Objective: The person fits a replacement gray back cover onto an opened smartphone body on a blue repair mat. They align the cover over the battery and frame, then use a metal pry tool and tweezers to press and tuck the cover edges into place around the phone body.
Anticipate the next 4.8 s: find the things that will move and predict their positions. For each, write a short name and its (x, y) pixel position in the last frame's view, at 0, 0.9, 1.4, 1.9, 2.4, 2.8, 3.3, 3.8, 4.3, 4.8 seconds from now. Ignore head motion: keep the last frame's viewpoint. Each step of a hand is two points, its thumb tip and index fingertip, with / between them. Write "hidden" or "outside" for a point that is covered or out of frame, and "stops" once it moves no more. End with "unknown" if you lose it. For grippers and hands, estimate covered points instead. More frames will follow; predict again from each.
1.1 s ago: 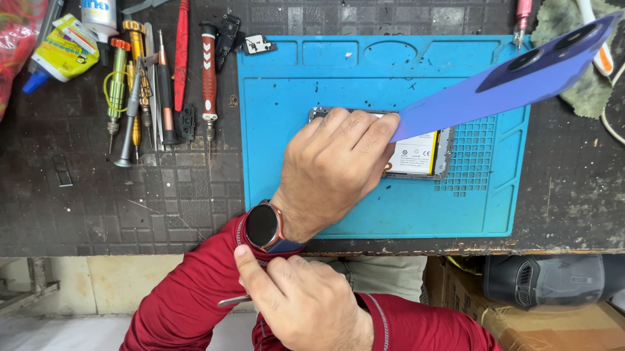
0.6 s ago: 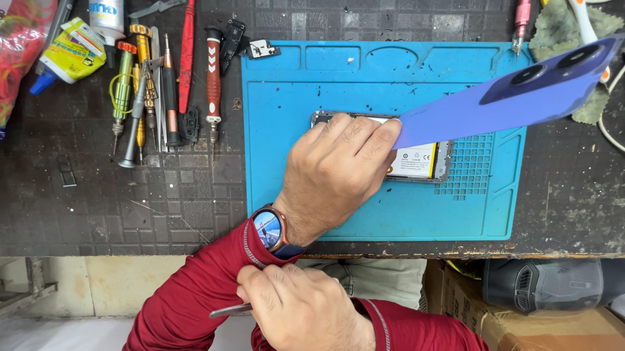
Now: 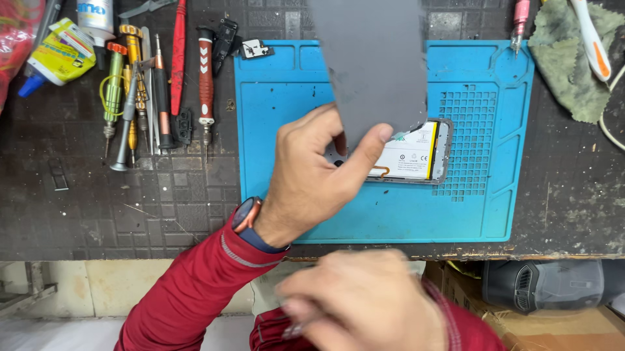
purple and gray phone back cover: (376, 49) (457, 77) (428, 103) (470, 132) (476, 157) (439, 114) (409, 108) (417, 127) stops
metal tweezers: (298, 328) (516, 132) (501, 123) (507, 128) (512, 134) (517, 138) (509, 135) (502, 131) (508, 120) (486, 123)
left hand: (386, 133)/(379, 121) (396, 166)/(391, 145) (398, 159)/(392, 142) (398, 175)/(419, 141) (404, 179)/(420, 146) (401, 164)/(398, 144) (386, 160)/(367, 158) (398, 157)/(390, 138) (400, 160)/(394, 138) (399, 160)/(396, 142)
right hand: (298, 305)/(297, 292) (467, 127)/(469, 136) (452, 122)/(459, 118) (455, 122)/(459, 118) (457, 130)/(472, 121) (467, 126)/(475, 121) (477, 123)/(476, 116) (458, 127)/(454, 127) (459, 117)/(460, 113) (450, 121)/(452, 127)

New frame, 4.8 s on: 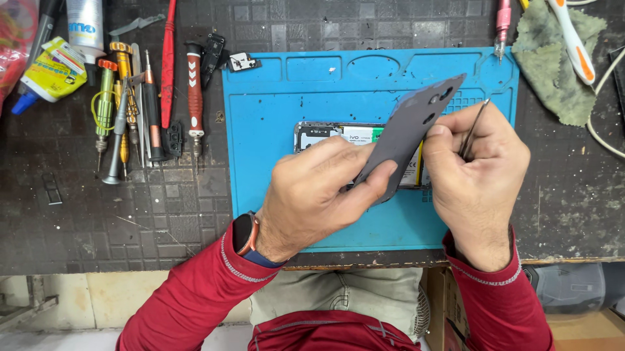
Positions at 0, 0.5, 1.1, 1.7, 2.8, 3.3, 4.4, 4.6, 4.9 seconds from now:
purple and gray phone back cover: (405, 135) (400, 137) (380, 127) (389, 129) (387, 126) (392, 132) (380, 122) (377, 120) (377, 117)
metal tweezers: (473, 130) (456, 145) (443, 138) (461, 127) (460, 123) (452, 132) (451, 139) (467, 134) (480, 136)
left hand: (386, 169)/(381, 151) (382, 165)/(377, 143) (374, 150)/(362, 130) (380, 155)/(370, 132) (378, 154)/(369, 133) (380, 158)/(373, 133) (375, 148)/(358, 132) (372, 145)/(355, 133) (371, 143)/(351, 137)
right hand: (437, 128)/(440, 134) (434, 125)/(447, 147) (426, 118)/(442, 136) (422, 126)/(422, 124) (421, 123)/(421, 121) (420, 123)/(428, 138) (437, 132)/(435, 149) (453, 138)/(440, 160) (457, 122)/(451, 162)

